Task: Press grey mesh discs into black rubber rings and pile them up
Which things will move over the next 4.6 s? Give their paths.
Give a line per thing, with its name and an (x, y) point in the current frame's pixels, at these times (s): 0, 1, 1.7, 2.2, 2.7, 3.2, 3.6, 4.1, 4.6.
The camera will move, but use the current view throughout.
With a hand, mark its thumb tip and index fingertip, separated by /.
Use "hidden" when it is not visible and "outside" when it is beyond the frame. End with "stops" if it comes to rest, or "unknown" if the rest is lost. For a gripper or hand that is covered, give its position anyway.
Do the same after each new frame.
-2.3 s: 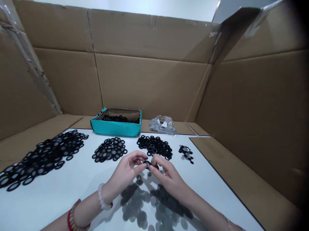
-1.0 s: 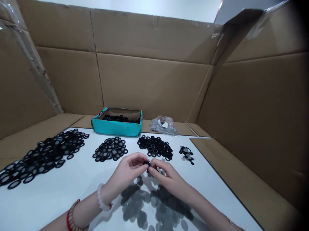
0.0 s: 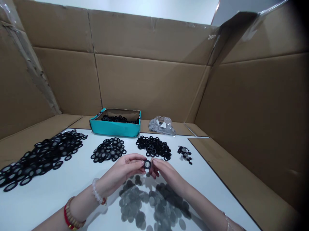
black rubber ring with grey mesh: (147, 165) (138, 153) hidden hidden hidden hidden hidden hidden hidden
black rubber ring: hidden hidden hidden hidden (145, 153) (142, 161) (143, 163) (138, 161) (143, 166)
grey mesh disc: hidden hidden hidden hidden (152, 158) (147, 162) (146, 165) (147, 165) (145, 167)
left hand: (146, 162)/(148, 161) (135, 151)/(135, 151) (111, 144)/(114, 139) (145, 149)/(148, 148) (146, 153)/(147, 151) (144, 161)/(144, 158) (147, 167)/(146, 161) (143, 163)/(142, 159) (147, 171)/(146, 164)
right hand: (152, 160)/(152, 174) (153, 166)/(150, 168) (164, 214)/(154, 198) (165, 191)/(160, 192) (154, 161)/(152, 160) (148, 161)/(150, 161) (146, 165)/(152, 164) (147, 166)/(147, 168) (145, 168)/(148, 173)

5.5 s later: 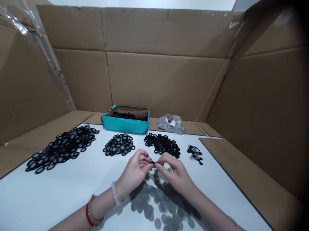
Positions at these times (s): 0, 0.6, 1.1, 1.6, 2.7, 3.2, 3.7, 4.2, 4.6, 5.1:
left hand: (154, 164)/(149, 158) (154, 160)/(153, 155) (149, 162)/(154, 167) (150, 163)/(154, 169) (153, 161)/(155, 163) (156, 159)/(157, 162) (157, 162)/(156, 162) (155, 162)/(157, 157) (152, 163)/(156, 167) (153, 162)/(155, 165)

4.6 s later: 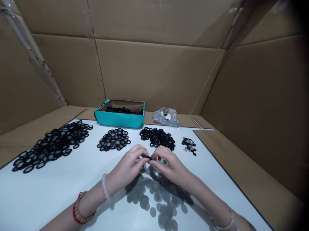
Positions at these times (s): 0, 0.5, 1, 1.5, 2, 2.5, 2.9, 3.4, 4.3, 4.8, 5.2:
left hand: (147, 157)/(151, 161) (148, 156)/(149, 159) (147, 157)/(148, 160) (150, 154)/(150, 156) (148, 154)/(149, 147) (143, 156)/(150, 156) (146, 156)/(147, 150) (150, 158)/(151, 160) (148, 159)/(149, 161) (148, 158)/(149, 161) (150, 159)/(150, 165)
right hand: (151, 161)/(154, 165) (152, 159)/(156, 164) (152, 159)/(156, 165) (152, 156)/(155, 162) (153, 155)/(157, 162) (154, 158)/(154, 162) (152, 160)/(153, 161) (155, 159)/(154, 162) (151, 161)/(158, 168) (149, 162)/(155, 172) (150, 161)/(153, 173)

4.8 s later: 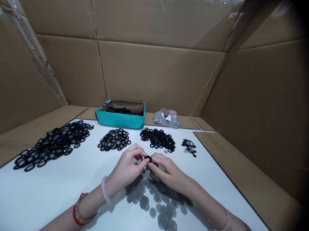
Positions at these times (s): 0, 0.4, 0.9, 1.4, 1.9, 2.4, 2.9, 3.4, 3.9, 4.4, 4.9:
black rubber ring: (148, 160) (148, 160) (151, 156) (150, 158) (149, 159) (149, 157) (148, 156) (148, 154) (149, 159) (148, 158) (129, 137)
grey mesh disc: (148, 160) (148, 160) (149, 159) (150, 158) hidden hidden hidden (148, 154) hidden hidden hidden
left hand: (149, 159)/(149, 162) (151, 159)/(151, 166) (148, 156)/(153, 157) (152, 159)/(152, 154) (152, 161)/(149, 157) (151, 157)/(150, 155) (150, 156)/(149, 154) (148, 155)/(148, 151) (149, 160)/(148, 153) (149, 159)/(148, 153) (131, 137)/(131, 137)
right hand: (149, 163)/(155, 172) (151, 162)/(153, 174) (155, 157)/(155, 167) (154, 158)/(159, 166) (152, 159)/(157, 168) (152, 158)/(157, 165) (152, 157)/(156, 164) (154, 152)/(154, 160) (150, 160)/(156, 165) (151, 160)/(155, 166) (148, 176)/(146, 172)

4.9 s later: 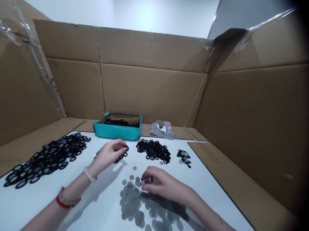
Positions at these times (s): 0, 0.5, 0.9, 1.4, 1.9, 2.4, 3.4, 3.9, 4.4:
black rubber ring: hidden hidden (138, 147) (147, 165) (145, 166) (147, 166) (145, 172) stops
left hand: (128, 148)/(128, 148) (128, 144)/(131, 142) (140, 150)/(140, 151) (148, 166)/(149, 166) (147, 166)/(147, 168) (146, 167)/(147, 170) (142, 171)/(145, 173) stops
right hand: (144, 188)/(142, 184) (151, 198)/(141, 197) (153, 190)/(148, 195) (149, 163)/(148, 162) (148, 165)/(153, 170) (150, 168)/(156, 172) (147, 174)/(150, 180) (148, 173)/(151, 179) (148, 175)/(153, 181)

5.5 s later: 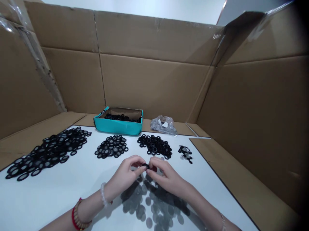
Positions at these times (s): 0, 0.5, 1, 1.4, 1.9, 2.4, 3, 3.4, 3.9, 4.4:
black rubber ring: hidden hidden hidden hidden hidden hidden (141, 147) (148, 160) (148, 163) (146, 163)
grey mesh disc: hidden hidden hidden hidden hidden hidden (148, 191) (149, 160) (148, 163) (146, 163)
left hand: (148, 166)/(147, 168) (146, 166)/(145, 165) (146, 166)/(145, 160) (147, 166)/(144, 159) (144, 163)/(142, 159) (123, 139)/(125, 135) (142, 147)/(142, 147) (147, 159)/(147, 160) (149, 164)/(151, 161) (147, 164)/(148, 159)
right hand: (149, 169)/(155, 175) (148, 167)/(151, 173) (148, 166)/(150, 173) (149, 166)/(149, 171) (148, 168)/(150, 174) (148, 199)/(139, 191) (153, 193)/(147, 190) (150, 161)/(150, 154) (148, 164)/(149, 157) (146, 162)/(153, 169)

